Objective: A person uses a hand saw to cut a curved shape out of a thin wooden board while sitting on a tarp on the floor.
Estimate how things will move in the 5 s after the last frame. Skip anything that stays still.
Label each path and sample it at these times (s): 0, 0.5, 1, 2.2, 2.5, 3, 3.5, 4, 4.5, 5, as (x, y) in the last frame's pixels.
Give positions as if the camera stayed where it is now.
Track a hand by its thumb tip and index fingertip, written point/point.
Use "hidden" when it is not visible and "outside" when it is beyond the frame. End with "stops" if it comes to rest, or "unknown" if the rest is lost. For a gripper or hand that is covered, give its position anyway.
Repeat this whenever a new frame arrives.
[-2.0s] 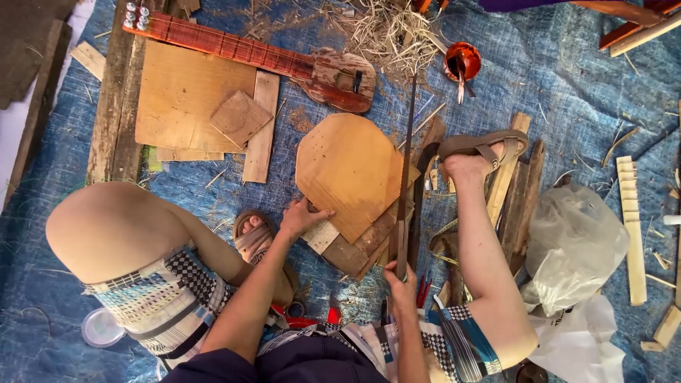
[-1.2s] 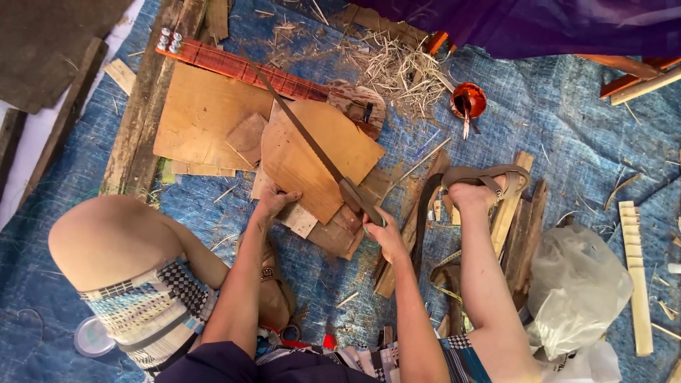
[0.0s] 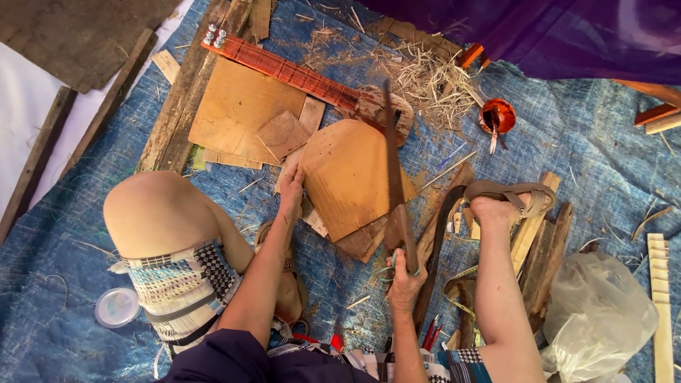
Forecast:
hand saw with wooden handle: (397, 188) (410, 186) (418, 197) (411, 197) (410, 197) (410, 199) (417, 213) (414, 234) stops
small red wooden guitar: (314, 84) (314, 84) (314, 84) (314, 84) (314, 84) (314, 84) (321, 79) (311, 87) (302, 87) (277, 116)
left hand: (300, 166)/(300, 161) (279, 170)/(282, 170) (389, 216)/(383, 185) (380, 208)/(381, 182) (382, 208)/(383, 182) (384, 209)/(383, 182) (331, 109)/(336, 88) (333, 120)/(343, 85) (322, 97)/(325, 90) (285, 112)/(281, 102)
right hand: (398, 249)/(397, 251) (408, 250)/(404, 253) (419, 261)/(416, 260) (413, 262)/(411, 263) (412, 261)/(410, 262) (410, 265)/(409, 266) (416, 284)/(414, 284) (523, 179)/(500, 176) (524, 178)/(504, 175) (523, 180)/(497, 176)

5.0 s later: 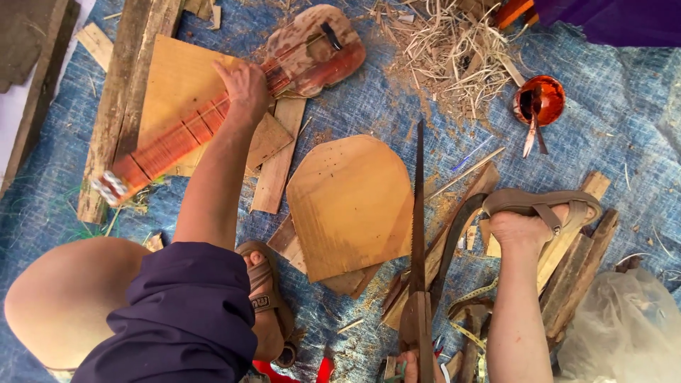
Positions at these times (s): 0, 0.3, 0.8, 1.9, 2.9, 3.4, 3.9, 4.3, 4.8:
hand saw with wooden handle: (418, 253) (419, 279) (407, 343) outside (364, 346) (364, 370) outside outside (424, 367)
rounded thin plywood board: (352, 205) (352, 205) (355, 225) (357, 225) (357, 225) (357, 225) (359, 225) (354, 218) (354, 218)
small red wooden guitar: (243, 100) (241, 107) (240, 122) (240, 122) (267, 108) (276, 94) stops
left hand: (254, 92)/(247, 78) (272, 108)/(246, 67) (311, 195)/(299, 187) (293, 221)/(300, 228) (243, 157)/(215, 138) (266, 147)/(243, 138) (305, 207)/(301, 202) (370, 232)/(368, 223) (386, 229)/(384, 220)
right hand: (563, 205)/(527, 188) (567, 211)/(532, 193) (561, 217)/(533, 199) (573, 231)/(543, 212) (557, 220)/(531, 208) (558, 222)/(531, 209) (556, 240)/(528, 219) (564, 236)/(532, 218) (574, 230)/(534, 211)

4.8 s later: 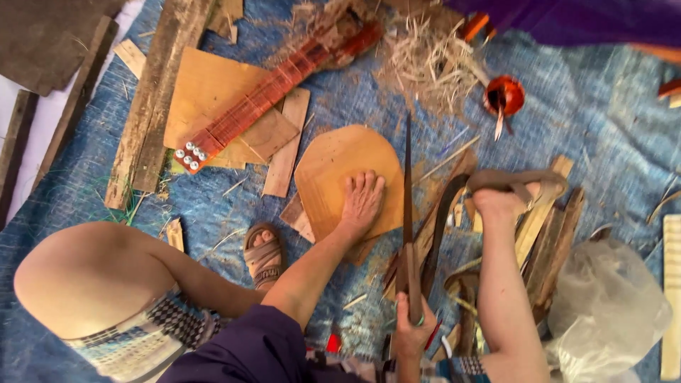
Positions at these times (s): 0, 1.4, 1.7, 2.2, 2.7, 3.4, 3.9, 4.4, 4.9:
hand saw with wooden handle: (409, 221) (406, 205) (404, 226) (393, 219) (404, 222) stops
right hand: (534, 182)/(503, 177) (518, 184)/(500, 167) (522, 182)/(504, 172) (520, 185)/(503, 172) (529, 181)/(506, 171) (531, 182)/(506, 171) (531, 182)/(510, 172) (533, 172)/(509, 164) (386, 319)/(397, 318)

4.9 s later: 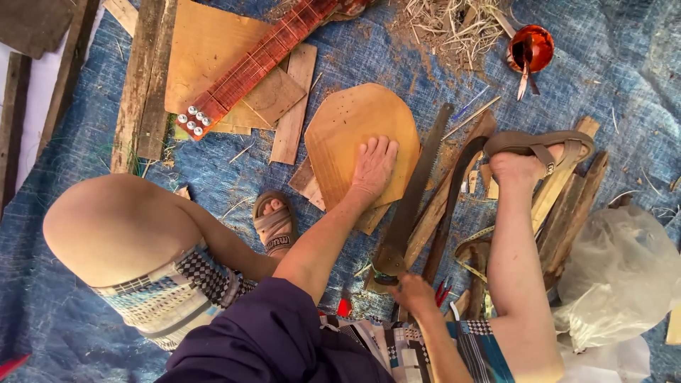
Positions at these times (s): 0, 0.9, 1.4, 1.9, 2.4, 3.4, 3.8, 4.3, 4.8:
hand saw with wooden handle: (408, 202) (411, 202) (412, 210) (418, 242) (442, 213) (425, 200) (424, 203) (425, 191) (427, 151)
right hand: (390, 288)/(402, 287) (376, 290)/(384, 283) (360, 299)/(384, 284) (400, 312)/(409, 307) (458, 274)/(450, 288) (560, 149)/(534, 141) (561, 146)/(531, 134) stops

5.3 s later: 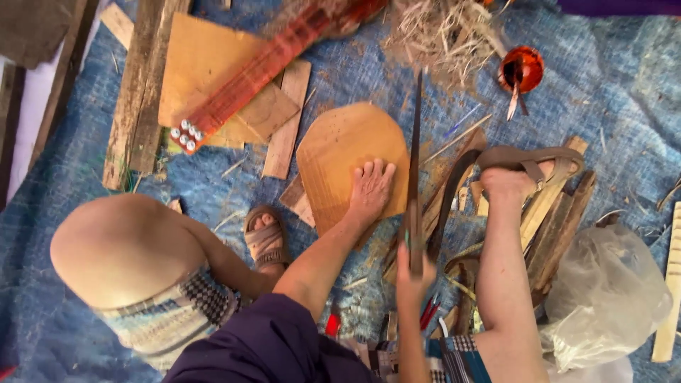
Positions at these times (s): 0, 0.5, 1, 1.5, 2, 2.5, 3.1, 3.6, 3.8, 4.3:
hand saw with wooden handle: (414, 181) (409, 211) (407, 236) (410, 221) (413, 204) (417, 175) (408, 216) (406, 232) (411, 207) (417, 179)
right hand: (548, 163)/(520, 148) (536, 160)/(518, 148) (543, 164)/(515, 150) (534, 171)/(514, 153) (544, 161)/(518, 151) (543, 162)/(519, 150) (529, 168)/(515, 152) (535, 163)/(518, 149) (528, 166)/(517, 151) (547, 158)/(520, 150)

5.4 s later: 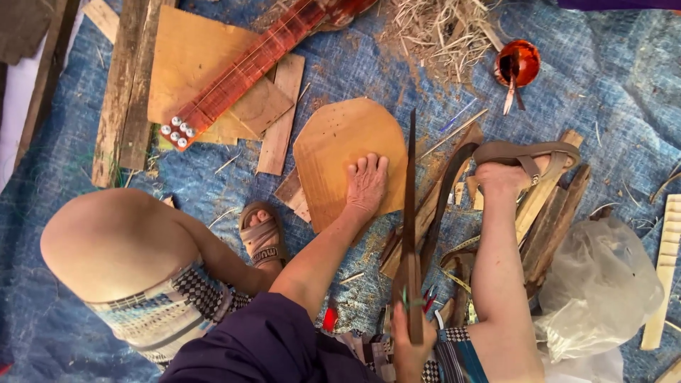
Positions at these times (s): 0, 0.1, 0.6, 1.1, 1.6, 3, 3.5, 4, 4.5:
hand saw with wooden handle: (410, 229) (415, 208) (413, 176) (415, 163) (413, 185) (411, 240) (401, 261) (405, 257) (404, 242)
rounded thin plywood board: (349, 160) (349, 160) (349, 160) (349, 160) (349, 160) (360, 181) (357, 196) (357, 192) (344, 180)
left hand: (383, 173)/(382, 169) (383, 174)/(383, 169) (382, 170)/(381, 167) (381, 169)/(381, 166) (382, 168)/(381, 166) (324, 175)/(303, 159) (319, 175)/(314, 164) (317, 170)/(313, 168) (303, 166)/(300, 164)
right hand: (525, 165)/(510, 148) (520, 167)/(504, 156) (542, 161)/(510, 142) (545, 158)/(514, 140) (507, 188)/(520, 157) (388, 305)/(386, 311) (376, 320)/(374, 324) (379, 320)/(377, 324) (390, 308)/(388, 307)

